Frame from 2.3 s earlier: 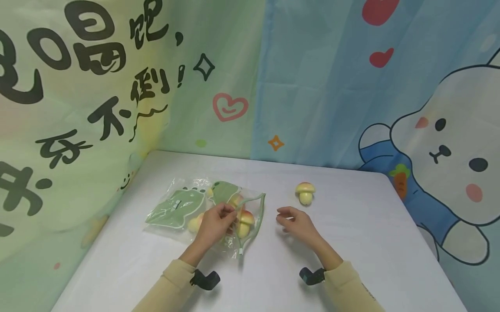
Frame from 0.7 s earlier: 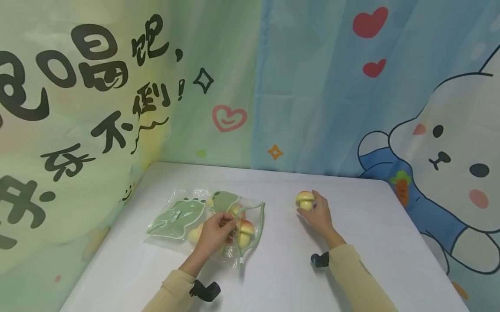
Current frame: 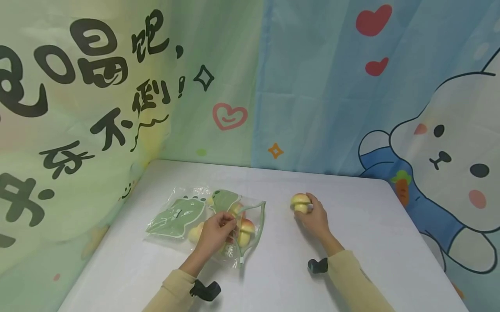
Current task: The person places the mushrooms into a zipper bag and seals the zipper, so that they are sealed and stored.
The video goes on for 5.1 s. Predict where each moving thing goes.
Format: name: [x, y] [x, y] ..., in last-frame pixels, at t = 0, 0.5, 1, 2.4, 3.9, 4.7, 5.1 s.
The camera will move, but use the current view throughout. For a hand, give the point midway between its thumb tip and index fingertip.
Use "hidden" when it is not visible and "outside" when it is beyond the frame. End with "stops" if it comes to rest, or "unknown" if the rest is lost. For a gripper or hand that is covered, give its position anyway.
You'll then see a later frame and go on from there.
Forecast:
yellow toy mushroom with reddish cap: [301, 203] [282, 211] [270, 223] [253, 222] [247, 223] stops
left hand: [242, 219] [242, 219] [243, 219] [246, 222] [249, 223] [258, 255] [246, 263]
right hand: [307, 201] [288, 209] [278, 221] [261, 219] [272, 230] [274, 207] [271, 210]

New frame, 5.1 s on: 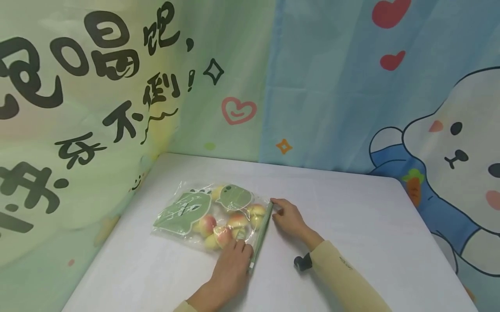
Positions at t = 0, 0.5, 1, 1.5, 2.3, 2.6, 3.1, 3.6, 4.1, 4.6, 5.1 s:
clear zipper bag with green dinosaur print: [215, 220] [214, 212] [216, 205] [245, 201] [270, 196] [276, 185] [276, 193] [279, 194] [275, 195] stops
yellow toy mushroom with reddish cap: [255, 216] [257, 212] [249, 204] hidden hidden hidden hidden hidden hidden hidden hidden
left hand: [253, 257] [250, 235] [239, 214] [228, 185] [225, 146] [232, 138] [240, 146] [247, 148] [245, 150] [243, 151] [236, 151]
right hand: [278, 206] [277, 205] [282, 202] [309, 187] [343, 152] [351, 147] [346, 153] [292, 149] [246, 150] [246, 151] [260, 154]

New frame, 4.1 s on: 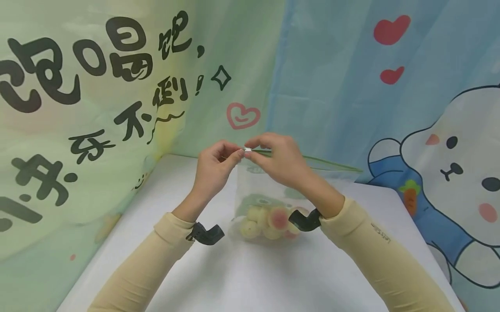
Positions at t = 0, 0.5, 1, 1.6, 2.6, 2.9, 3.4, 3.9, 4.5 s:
clear zipper bag with green dinosaur print: [277, 198] [278, 197] [275, 198] [274, 198] [269, 198] [269, 198] [260, 188] [252, 173] [277, 220]
left hand: [250, 152] [249, 154] [241, 154] [235, 153] [228, 151] [230, 151] [220, 135] [223, 147] [293, 269]
right hand: [251, 153] [251, 154] [264, 158] [296, 162] [340, 170] [340, 169] [324, 153] [319, 153] [338, 210]

